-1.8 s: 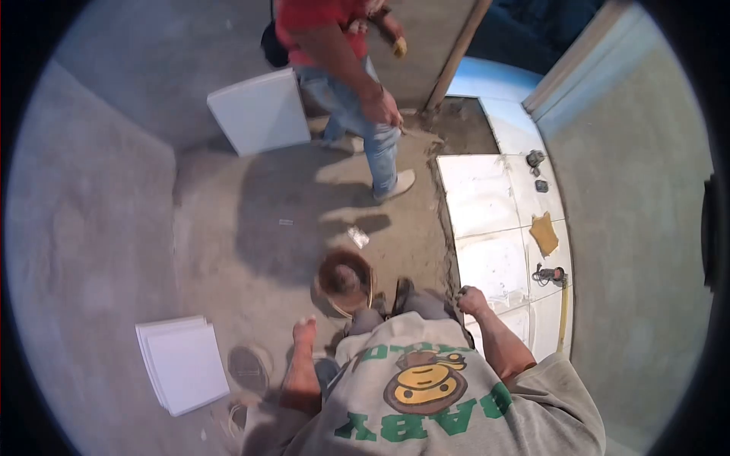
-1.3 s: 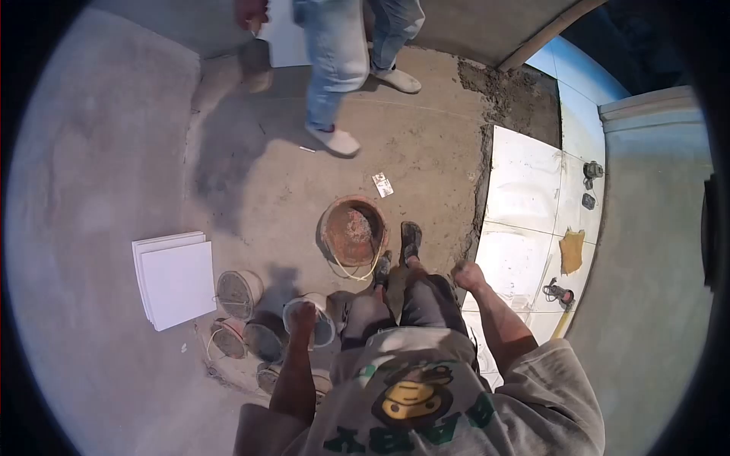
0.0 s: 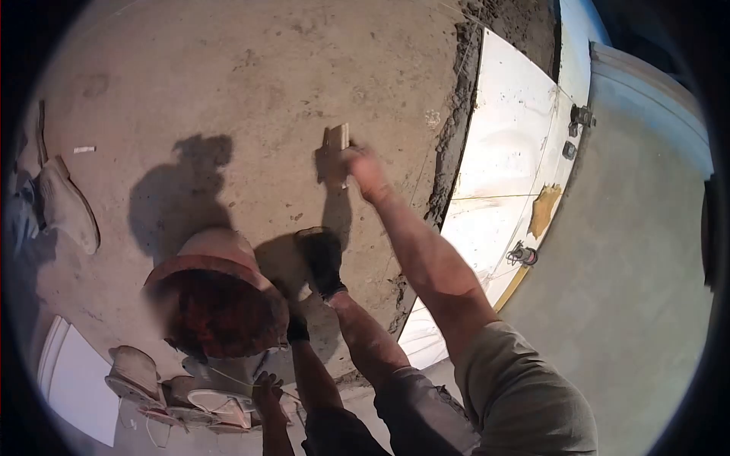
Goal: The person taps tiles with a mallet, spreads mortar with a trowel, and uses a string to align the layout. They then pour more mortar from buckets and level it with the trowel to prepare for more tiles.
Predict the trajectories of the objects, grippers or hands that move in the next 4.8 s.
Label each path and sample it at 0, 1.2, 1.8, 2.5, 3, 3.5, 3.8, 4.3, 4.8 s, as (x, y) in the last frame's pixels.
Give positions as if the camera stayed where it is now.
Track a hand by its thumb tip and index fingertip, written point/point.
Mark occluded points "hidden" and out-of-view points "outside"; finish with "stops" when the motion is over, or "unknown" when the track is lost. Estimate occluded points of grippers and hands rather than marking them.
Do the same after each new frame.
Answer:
orange bucket with yellow handle: (217, 299) (201, 352) (328, 409) (587, 48) (561, 11) stops
small tile offcut: (338, 150) (367, 126) stops
left hand: (266, 378)/(265, 371) (257, 416)/(257, 406) outside/(197, 448) (553, 270)/(525, 246) (410, 311)/(387, 275) outside outside outside outside
right hand: (341, 155)/(341, 148) (294, 415)/(277, 410) outside (663, 64)/(657, 58) (573, 32)/(573, 21) (553, 142)/(539, 122) outside outside outside

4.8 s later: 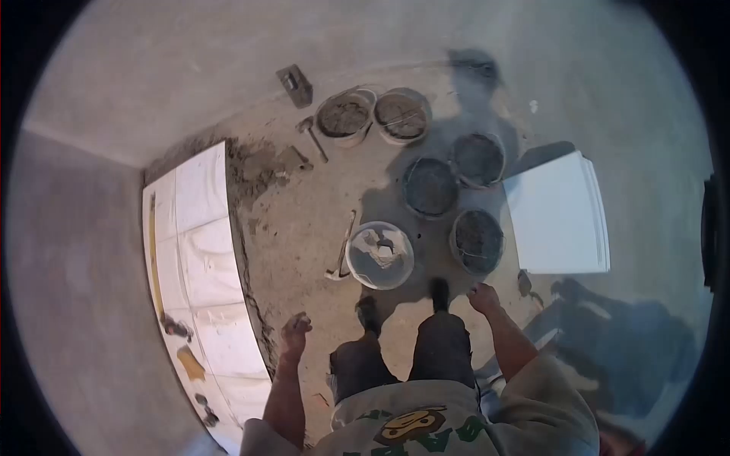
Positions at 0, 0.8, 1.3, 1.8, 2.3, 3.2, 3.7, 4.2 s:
cement-coated mortar bucket: (477, 241) (477, 242) (468, 247) (442, 282) (385, 326) (351, 345) stops
thin alignment string: (377, 409) (377, 409) (377, 409) (377, 409) (377, 409) (377, 409) (377, 409) (336, 394)
left hand: (304, 319)/(305, 317) (403, 332)/(400, 331) (405, 398)/(403, 397) (396, 440)/(397, 436) outside outside outside (302, 449)/(305, 451)
right hand: (468, 293)/(472, 291) (492, 267)/(494, 260) (480, 267)/(482, 260) (444, 313)/(449, 308) (374, 355)/(379, 350) (326, 388)/(323, 379) (336, 453)/(341, 450) outside

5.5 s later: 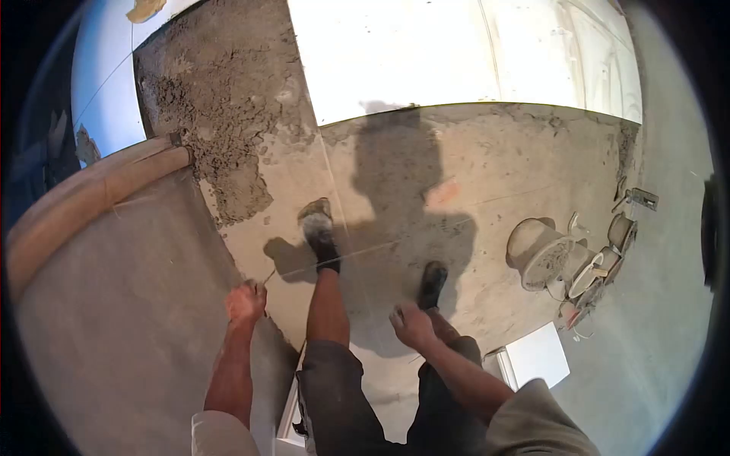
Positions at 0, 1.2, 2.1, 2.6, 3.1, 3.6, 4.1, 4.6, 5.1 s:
cement-coated mortar bucket: (540, 254) (540, 254) (540, 254) (547, 260) (508, 333) (442, 312) (467, 280) stops
thin alignment string: (331, 260) hidden hidden (338, 202) stops
left hand: (261, 286)/(255, 288) (524, 385)/(509, 383) (488, 339)/(483, 333) (453, 300)/(442, 298) (422, 282)/(422, 279) (367, 263)/(391, 265) (368, 280)/(370, 277) (412, 277)/(408, 275) (390, 289)/(387, 291)
right hand: (393, 317)/(397, 307) (605, 349)/(606, 347) (538, 319)/(544, 311) (560, 285)/(559, 290) (575, 368)/(572, 378) (504, 416)/(512, 417) (472, 340)/(478, 342) (490, 327)/(489, 327) (474, 327)/(476, 329)

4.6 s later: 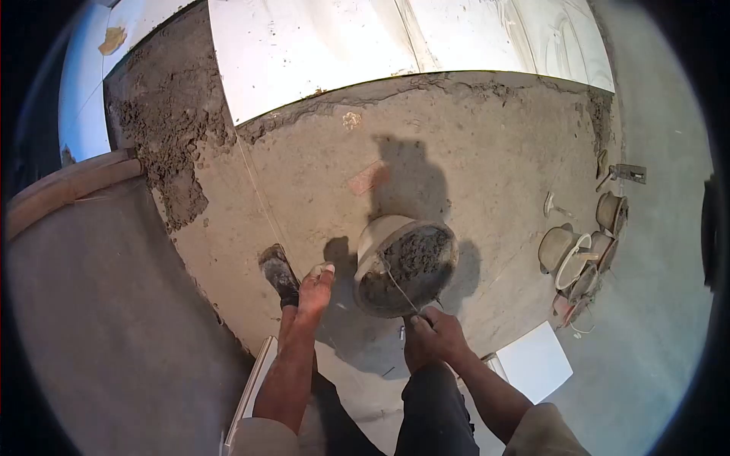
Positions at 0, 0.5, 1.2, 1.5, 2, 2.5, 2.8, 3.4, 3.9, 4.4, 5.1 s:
cement-coated mortar bucket: (405, 267) (405, 265) (351, 361) (310, 327) (393, 190) (378, 187) (439, 203) (467, 170) (498, 169) (502, 187) (551, 295)
left hand: (329, 268)/(330, 268) (314, 284)/(314, 288) (259, 270)/(292, 265) (259, 269)/(296, 268) (347, 184)/(336, 188) (333, 164)/(342, 167) (476, 161)/(452, 141) (511, 120)/(492, 116) (552, 134)/(536, 118) (534, 125)/(515, 126) (484, 275)/(458, 270)
right hand: (415, 321)/(420, 322) (399, 323)/(408, 326) outside (453, 450)/outside (442, 151)/(439, 162) (455, 158)/(449, 171) (504, 194)/(485, 198) (501, 202)/(489, 199) (514, 193)/(500, 195) (580, 238)/(562, 234) (606, 318)/(592, 320)

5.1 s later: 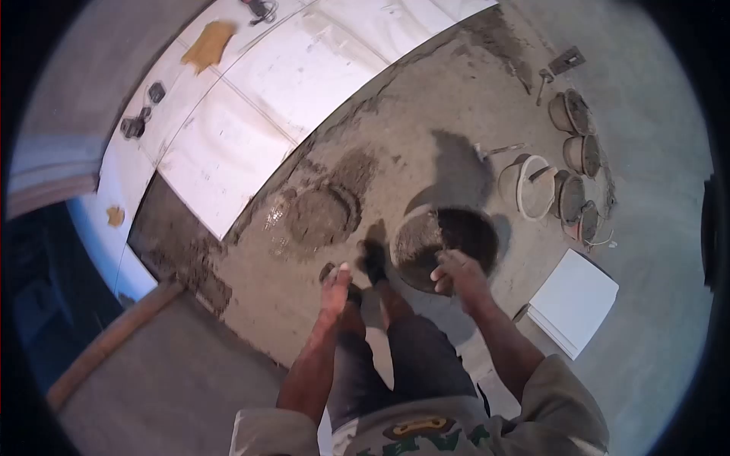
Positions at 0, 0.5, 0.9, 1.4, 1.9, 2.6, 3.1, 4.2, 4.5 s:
cement-coated mortar bucket: (445, 247) (374, 273) (429, 241) (418, 221) (437, 213) (432, 209) (424, 219) (503, 64) (506, 66)
left hand: (343, 266)/(345, 268) (309, 280)/(312, 279) (375, 276)/(359, 263) (403, 220)/(391, 227) (424, 215)/(404, 222) (420, 228)/(413, 242) (421, 234)/(407, 246) (500, 60)/(488, 71) (511, 62)/(503, 71)
right hand: (443, 255)/(436, 262) (419, 298)/(419, 293) (422, 275)/(425, 277) (534, 205)/(534, 204) (520, 257)/(518, 257) (499, 228)/(498, 229) (480, 225)/(482, 227) (575, 105)/(577, 110) (569, 78)/(569, 77)

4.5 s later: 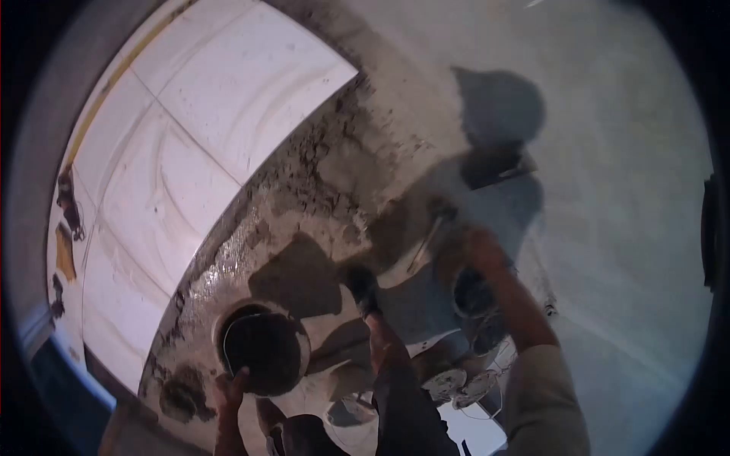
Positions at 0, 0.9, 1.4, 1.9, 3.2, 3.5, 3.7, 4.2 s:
cement-coated mortar bucket: (261, 348) (264, 332) (187, 419) outside outside (205, 453) outside (206, 454)
flat rectangular trowel: (498, 168) (465, 206) (199, 370) (217, 441) (202, 443) (199, 436) (198, 432) (226, 421)
left hand: (248, 369)/(242, 375) (258, 366)/(265, 371) (194, 432)/(188, 427) outside outside outside outside/(199, 453) outside/(204, 452)
right hand: (471, 249)/(475, 241) (459, 232)/(458, 214) (208, 397)/(205, 390) outside/(226, 454) (209, 454)/(208, 451) (207, 447)/(208, 443) (208, 443)/(209, 440) (233, 431)/(232, 429)

